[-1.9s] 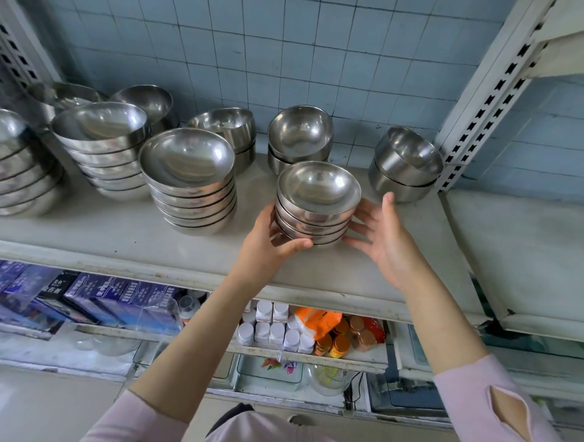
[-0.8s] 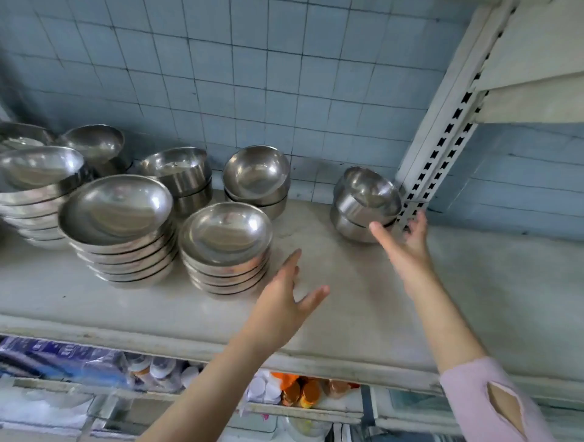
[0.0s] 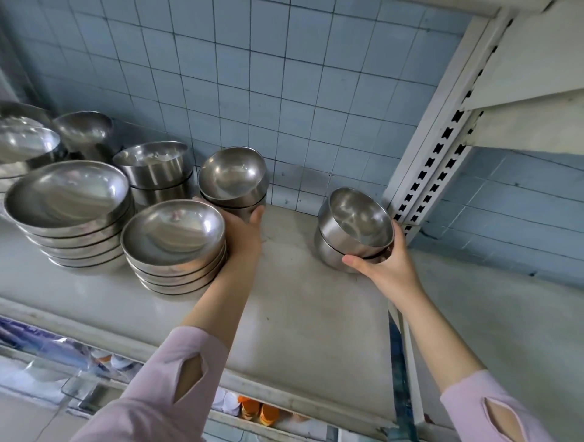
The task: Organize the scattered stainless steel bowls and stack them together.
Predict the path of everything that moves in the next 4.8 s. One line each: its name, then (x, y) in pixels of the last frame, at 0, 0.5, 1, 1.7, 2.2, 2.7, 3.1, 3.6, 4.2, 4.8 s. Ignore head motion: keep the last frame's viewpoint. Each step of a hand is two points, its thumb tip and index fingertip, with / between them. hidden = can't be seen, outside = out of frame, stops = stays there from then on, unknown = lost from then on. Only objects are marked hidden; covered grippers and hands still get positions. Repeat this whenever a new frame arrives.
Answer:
pair of deep steel bowls: (354, 230) (368, 284) (357, 301) (356, 301) (348, 336) (348, 336) (348, 336) (348, 336) (308, 292) (262, 252)
pair of deep steel bowls: (234, 182) (278, 217) (279, 243) (285, 207) (366, 212) (368, 266) (370, 270) (372, 269) (327, 233) (287, 198)
left hand: (262, 200)/(195, 202) (295, 252)/(236, 219) (291, 285)/(245, 236) (296, 252)/(253, 201) (344, 267)/(331, 197) (358, 303)/(329, 225) (350, 310)/(337, 234) (354, 312)/(336, 234) (214, 222)/(215, 146) (179, 167)/(165, 164)
right hand: (341, 259)/(376, 215) (362, 338)/(391, 261) (352, 348)/(389, 278) (356, 353)/(384, 284) (421, 248)/(445, 165) (401, 275)/(408, 225) (399, 289)/(404, 234) (395, 307)/(414, 228) (304, 304)/(338, 253) (248, 258)/(315, 228)

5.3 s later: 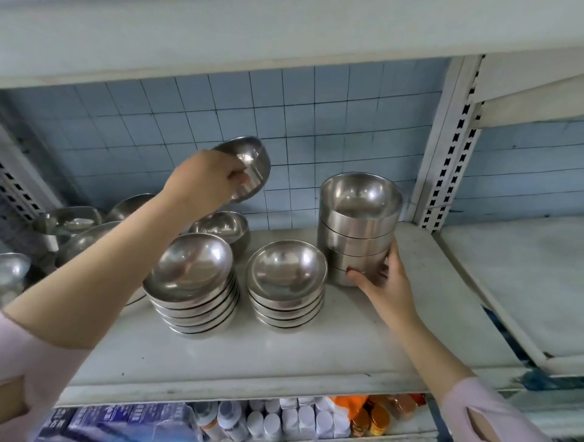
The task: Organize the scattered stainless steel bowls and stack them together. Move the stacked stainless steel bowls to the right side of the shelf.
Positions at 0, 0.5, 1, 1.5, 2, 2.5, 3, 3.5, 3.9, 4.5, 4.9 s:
stack of small shallow steel bowls: (287, 283) (287, 283) (287, 283) (287, 283) (287, 283) (289, 284) (330, 280) (446, 273) (450, 270) stops
stack of medium shallow steel bowls: (193, 283) (193, 283) (193, 283) (193, 283) (193, 283) (193, 284) (243, 279) (356, 272) (371, 272) stops
pair of deep steel bowls: (352, 264) (357, 264) (364, 256) (372, 229) (366, 221) stops
pair of deep steel bowls: (359, 215) (363, 229) (368, 222) (375, 196) (373, 190) stops
deep steel bowl: (244, 168) (384, 178) (381, 177) (380, 157) stops
left hand: (241, 173)/(241, 177) (363, 199)/(357, 202) (352, 197)/(369, 164) (358, 252)/(336, 221) (290, 315)/(253, 273) (220, 326)/(154, 288) (254, 334)/(217, 287) (376, 331)/(318, 276) (379, 343)/(317, 285) (193, 333)/(178, 294) (131, 243)/(119, 212)
right hand: (344, 271)/(380, 231) (348, 273)/(383, 232) (356, 265)/(385, 228) (379, 238)/(381, 201) (365, 267)/(382, 246) (285, 338)/(312, 263) (320, 332)/(346, 283) (430, 323)/(452, 278) (450, 327)/(485, 286) (259, 354)/(268, 321) (217, 268)/(243, 242)

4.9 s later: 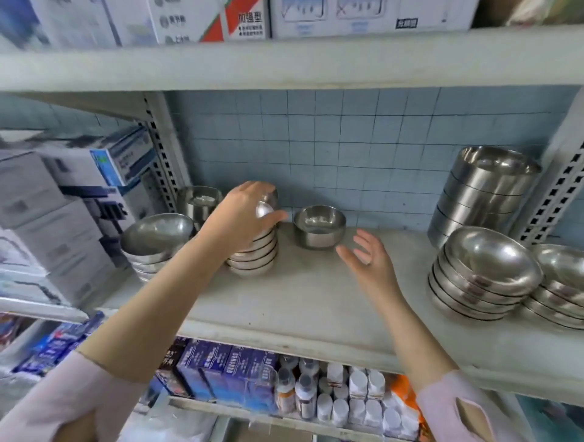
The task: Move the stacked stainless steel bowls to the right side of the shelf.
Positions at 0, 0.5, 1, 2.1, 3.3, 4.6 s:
deep steel bowl: (319, 226) (319, 224) (328, 226) (354, 243) (365, 286) (374, 283)
pair of deep steel bowls: (266, 196) (266, 196) (272, 213) (288, 210) (316, 247) (320, 258)
left hand: (285, 214)/(273, 189) (292, 201)/(274, 199) (294, 210)/(267, 209) (306, 224)/(290, 220) (317, 285)/(289, 241) (311, 298)/(291, 259)
right hand: (337, 248)/(355, 230) (314, 243)/(336, 212) (321, 243)/(340, 218) (348, 264)/(370, 233) (312, 250)/(351, 201) (356, 303)/(387, 244)

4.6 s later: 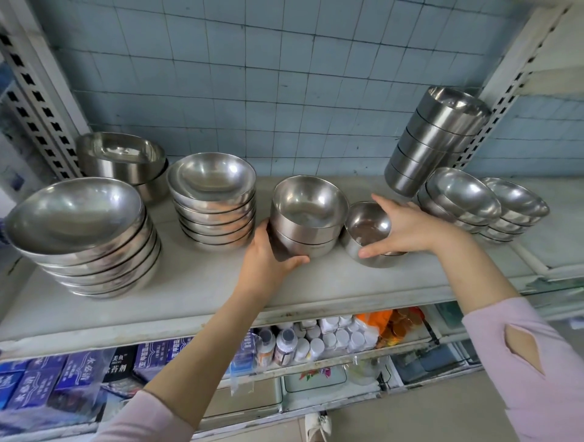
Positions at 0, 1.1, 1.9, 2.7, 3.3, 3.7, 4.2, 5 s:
deep steel bowl: (372, 233) (313, 192) (314, 208) stops
pair of deep steel bowls: (308, 215) (307, 235) (308, 240) stops
deep steel bowl: (120, 157) (120, 157) (120, 157) (120, 154) (93, 73) (201, 71) (356, 180) (329, 168)
deep steel bowl: (146, 188) (146, 188) (146, 188) (140, 188) (137, 133) (224, 156) (319, 234) (217, 166)
left hand: (307, 260)/(271, 221) (312, 261)/(273, 224) (113, 145)/(93, 114) (102, 139)/(113, 166) (70, 63)/(104, 109) (205, 120)/(187, 125) (363, 247)/(304, 183) (230, 183)/(157, 147)
right hand: (359, 256)/(373, 192) (304, 218)/(301, 149) (163, 117)/(180, 111) (137, 143)/(165, 163) (123, 60)/(161, 80) (245, 112)/(246, 85) (361, 231)/(350, 141) (319, 203)/(349, 153)

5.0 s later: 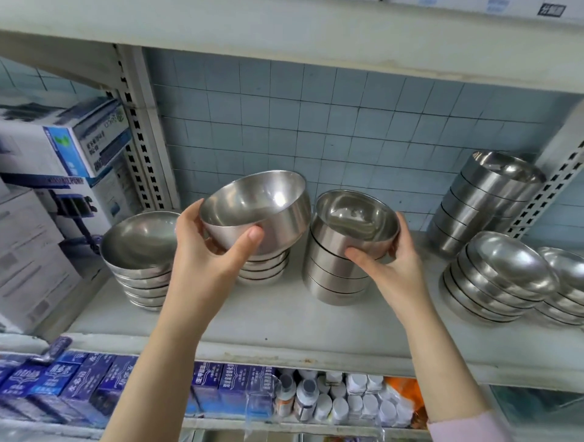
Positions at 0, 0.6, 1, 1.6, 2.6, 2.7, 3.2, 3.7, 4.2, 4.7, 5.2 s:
deep steel bowl: (345, 257) (345, 257) (345, 257) (345, 257) (340, 269) (341, 271) (426, 329) outside outside outside outside
pair of deep steel bowls: (336, 283) (336, 283) (336, 283) (336, 283) (334, 291) (335, 295) (406, 349) outside outside outside outside
deep steel bowl: (354, 223) (357, 244) (357, 244) (357, 244) (347, 247) (349, 250) (449, 308) outside outside outside outside
deep steel bowl: (256, 213) (359, 190) (362, 205) (360, 203) (361, 206) (365, 208) (479, 246) outside outside outside outside
left hand: (261, 229)/(213, 195) (363, 201)/(320, 153) (365, 226)/(315, 172) (368, 224)/(310, 169) (327, 247)/(319, 247) (329, 249)/(325, 253) (408, 298)/(407, 295) outside outside outside outside
right hand: (343, 254)/(380, 209) (401, 223)/(414, 197) (385, 226)/(401, 188) (380, 226)/(396, 185) (398, 220)/(374, 225) (403, 223)/(379, 228) (559, 290)/(481, 271) outside outside outside outside

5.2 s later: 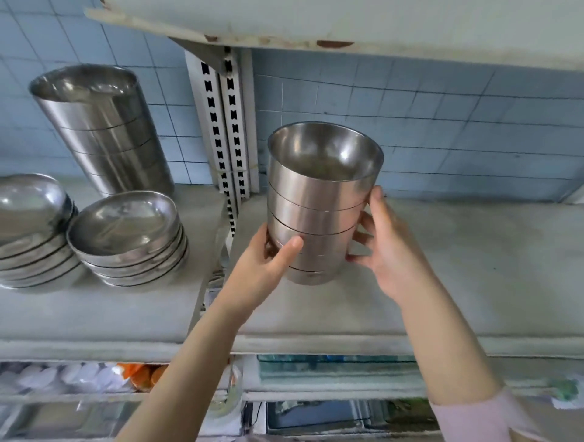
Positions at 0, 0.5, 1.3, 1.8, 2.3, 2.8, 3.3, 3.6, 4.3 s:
pair of deep steel bowls: (132, 178) (132, 178) (132, 178) (132, 178) (132, 178) (132, 178) (135, 185) (123, 175) outside
pair of deep steel bowls: (111, 139) (111, 139) (111, 139) (111, 139) (111, 139) (111, 139) (117, 145) (103, 135) outside
deep steel bowl: (89, 96) (89, 96) (89, 96) (89, 96) (89, 96) (89, 96) (115, 100) (100, 90) outside
deep steel bowl: (313, 244) (312, 230) (297, 178) stops
pair of deep steel bowls: (310, 269) (310, 255) (297, 205) stops
deep steel bowl: (318, 219) (317, 203) (299, 154) stops
deep steel bowl: (325, 164) (323, 153) (302, 118) stops
left hand: (306, 238)/(295, 230) (312, 264)/(285, 210) (298, 213)/(275, 179) (275, 236)/(254, 195) (40, 156)/(10, 98) outside/(69, 139) (63, 117)/(110, 167) (49, 109)/(96, 158) outside
right hand: (370, 185)/(343, 186) (325, 216)/(342, 167) (301, 165)/(319, 130) (324, 185)/(331, 171) (117, 127)/(137, 103) (96, 113)/(163, 126) (124, 117)/(151, 136) (107, 104)/(147, 121) outside

